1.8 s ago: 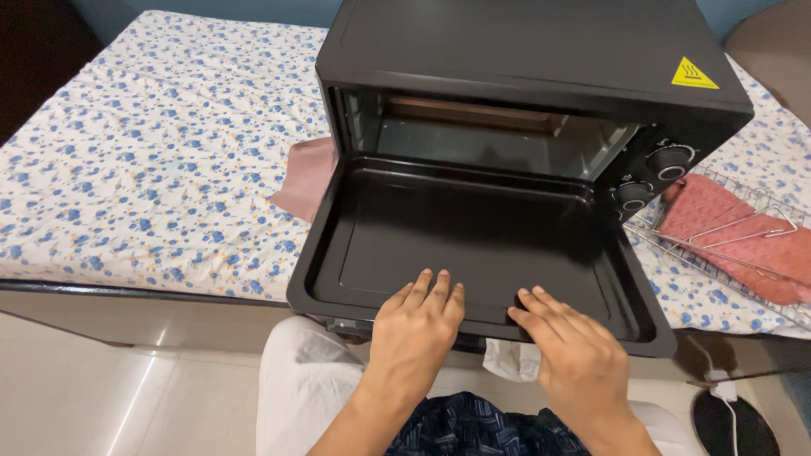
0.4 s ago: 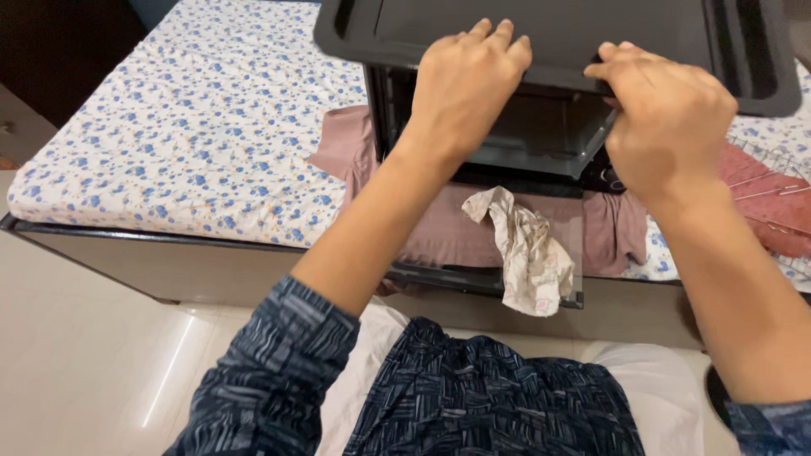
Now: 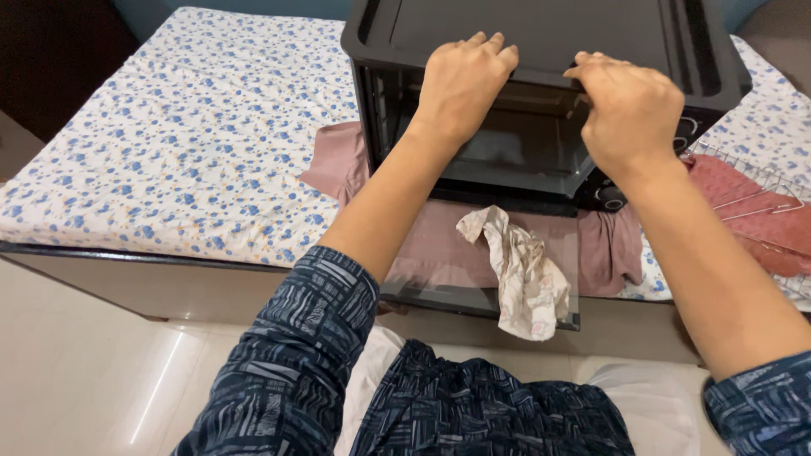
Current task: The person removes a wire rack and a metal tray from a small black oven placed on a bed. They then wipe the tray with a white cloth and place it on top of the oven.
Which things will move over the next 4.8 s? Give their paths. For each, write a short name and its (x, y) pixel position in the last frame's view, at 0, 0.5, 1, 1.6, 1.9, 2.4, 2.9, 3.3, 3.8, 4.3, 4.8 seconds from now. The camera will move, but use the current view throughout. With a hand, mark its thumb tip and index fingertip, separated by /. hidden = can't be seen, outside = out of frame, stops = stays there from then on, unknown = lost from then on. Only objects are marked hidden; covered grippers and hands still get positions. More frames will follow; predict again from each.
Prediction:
black metal baking tray: (539, 28) (518, 31) (509, 29) (512, 22) stops
white cloth: (522, 272) (522, 272) (522, 272) (522, 272) (522, 272) (502, 266) (493, 275) (500, 273) (548, 214) (556, 147) (563, 109)
glass oven door: (475, 263) (475, 263) (475, 263) (475, 263) (475, 263) (475, 263) (481, 265) (488, 264) (491, 224) (486, 176) (485, 160)
left hand: (494, 69)/(503, 48) (482, 79)/(487, 75) (465, 78)/(482, 70) (511, 88)/(492, 49) (512, 86)/(491, 53) (511, 85)/(485, 56) stops
right hand: (593, 85)/(576, 78) (569, 93)/(556, 76) (560, 79)/(549, 66) (536, 92)/(544, 50) (486, 243)/(510, 195) (462, 323)/(475, 258) (472, 333)/(464, 278) (477, 324)/(476, 286) (500, 248)/(514, 227) (509, 181)/(525, 154) (520, 132)/(538, 117)

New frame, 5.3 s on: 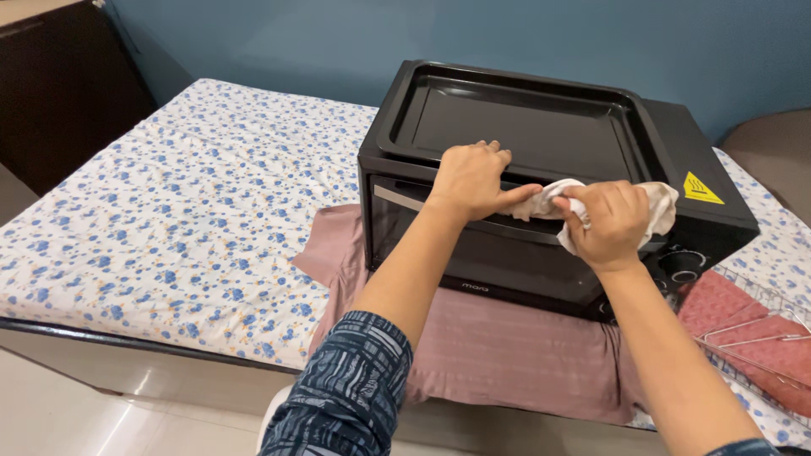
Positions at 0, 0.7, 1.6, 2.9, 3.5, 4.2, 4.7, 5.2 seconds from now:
white cloth: (602, 205) (646, 68) (590, 138) (593, 127) (513, 113) (603, 132) (568, 126) (546, 128)
left hand: (539, 192)/(494, 171) (527, 209)/(496, 167) (501, 167)/(459, 116) (505, 166)/(463, 113) (495, 167)/(459, 115) stops
right hand: (553, 199)/(571, 194) (661, 57)/(662, 62) (529, 151)/(543, 131) (524, 146)/(560, 114) (467, 132)/(471, 113) (555, 146)/(574, 126) (507, 137)/(526, 119) (499, 142)/(505, 124)

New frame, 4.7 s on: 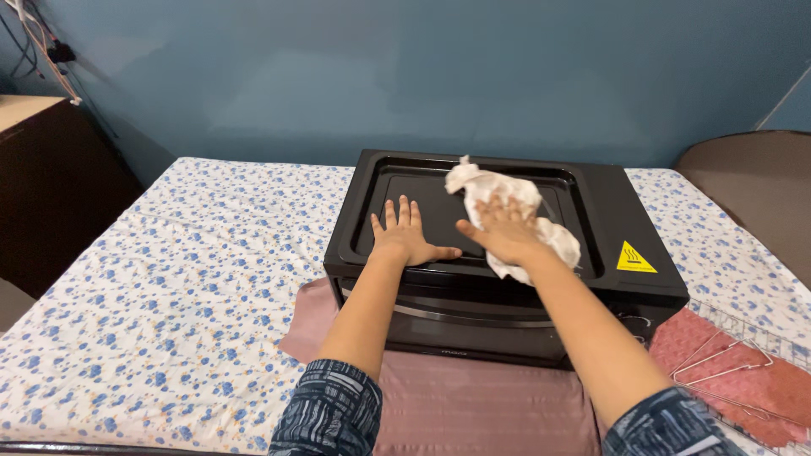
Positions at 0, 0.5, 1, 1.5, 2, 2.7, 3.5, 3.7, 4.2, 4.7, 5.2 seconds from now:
white cloth: (509, 215) (490, 220) (551, 224) (529, 220) (460, 214) (498, 211) (541, 213) (539, 213) (490, 208) (457, 209) (478, 210)
right hand: (459, 226)/(477, 198) (451, 233)/(459, 206) (509, 239)/(530, 208) (472, 233)/(498, 201) (418, 233)/(430, 202) (450, 214)/(469, 189) (494, 206)/(529, 189) (488, 210)/(523, 188) (438, 213)/(457, 187) (417, 225)/(423, 197) (434, 215)/(449, 191)

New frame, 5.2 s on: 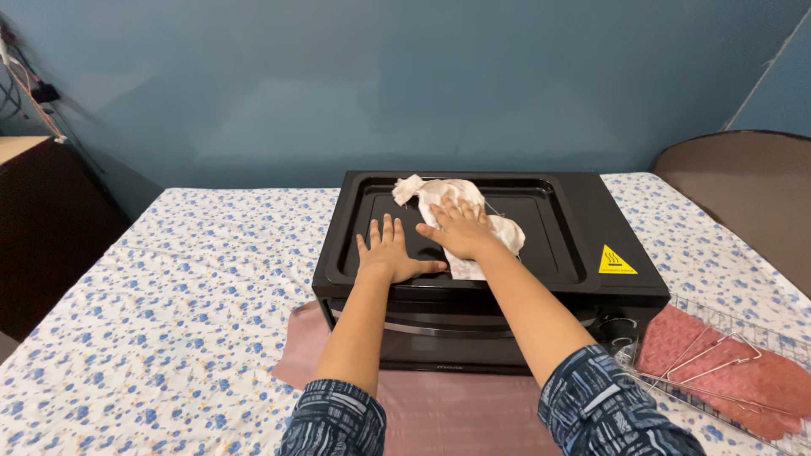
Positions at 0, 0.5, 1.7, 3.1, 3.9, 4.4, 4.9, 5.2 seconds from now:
white cloth: (461, 222) (492, 220) (455, 232) (534, 225) (460, 236) (490, 236) (539, 238) (532, 220)
right hand: (418, 229)/(432, 204) (447, 227)/(465, 201) (413, 257)/(422, 226) (485, 248)/(510, 216) (416, 268)/(430, 230) (460, 256)/(462, 228) (493, 259)/(527, 227) (479, 236)/(516, 206)

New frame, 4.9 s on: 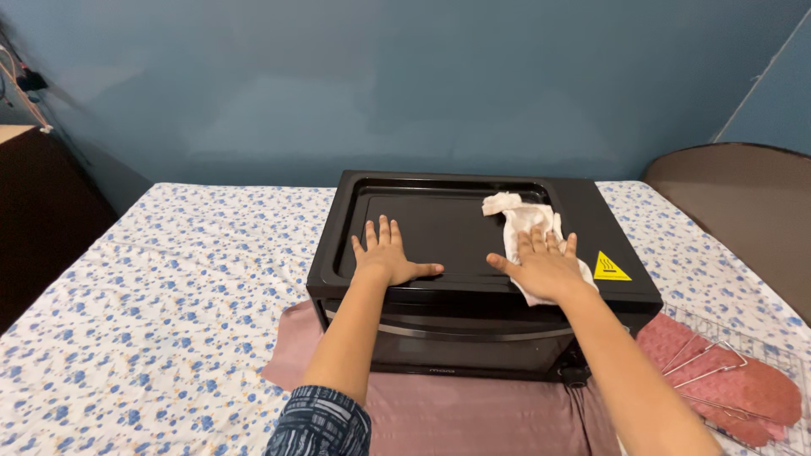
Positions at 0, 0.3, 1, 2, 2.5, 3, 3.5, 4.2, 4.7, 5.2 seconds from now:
black metal baking tray: (451, 233) (451, 233) (451, 233) (451, 233) (451, 233) (451, 233) (459, 240) (466, 245) (469, 240) (484, 233)
white cloth: (537, 241) (530, 222) (471, 207) (422, 237) (485, 250) (532, 252) (546, 261) (551, 256) (556, 247) (620, 233)
left hand: (442, 274)/(393, 222) (442, 276)/(392, 221) (445, 277)/(393, 221) (416, 271)/(377, 202) (433, 278)/(375, 204) (432, 248)/(417, 243) (442, 320)/(417, 260) (427, 300)/(411, 265) (435, 289)/(417, 264) (458, 263)/(424, 266)
right hand: (491, 261)/(525, 230) (477, 237)/(514, 208) (421, 212)/(447, 188) (414, 270)/(408, 245) (489, 299)/(491, 268) (510, 300)/(527, 272) (518, 310)/(538, 285) (536, 301)/(554, 278) (552, 278)/(567, 256) (616, 241)/(644, 241)

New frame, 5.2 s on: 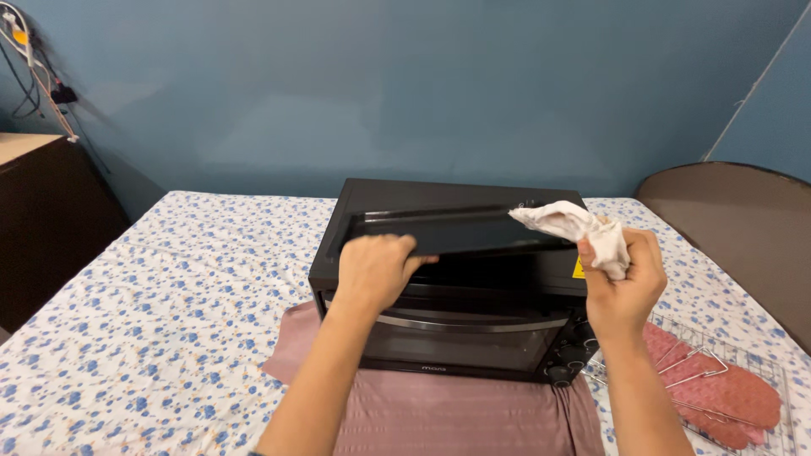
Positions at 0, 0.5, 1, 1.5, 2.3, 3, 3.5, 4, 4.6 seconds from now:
black metal baking tray: (463, 232) (482, 199) (494, 213) (478, 273) (482, 278) (476, 287) (481, 291) stops
white cloth: (583, 232) (592, 146) (543, 231) (496, 263) (473, 241) (521, 229) (428, 307) (475, 288) (569, 257)
left hand: (436, 258)/(405, 261) (462, 148)/(419, 165) (448, 148)/(418, 176) (398, 226)/(390, 243) (399, 228)/(390, 247) (399, 230)/(389, 248) (402, 232)/(389, 251) stops
right hand: (579, 239)/(605, 240) (550, 229)/(569, 212) (485, 257)/(512, 211) (475, 280)/(463, 269) (445, 271)/(448, 240) (483, 243)/(501, 205) (399, 345)/(399, 293) (446, 318)/(451, 271) (534, 271)/(556, 236)

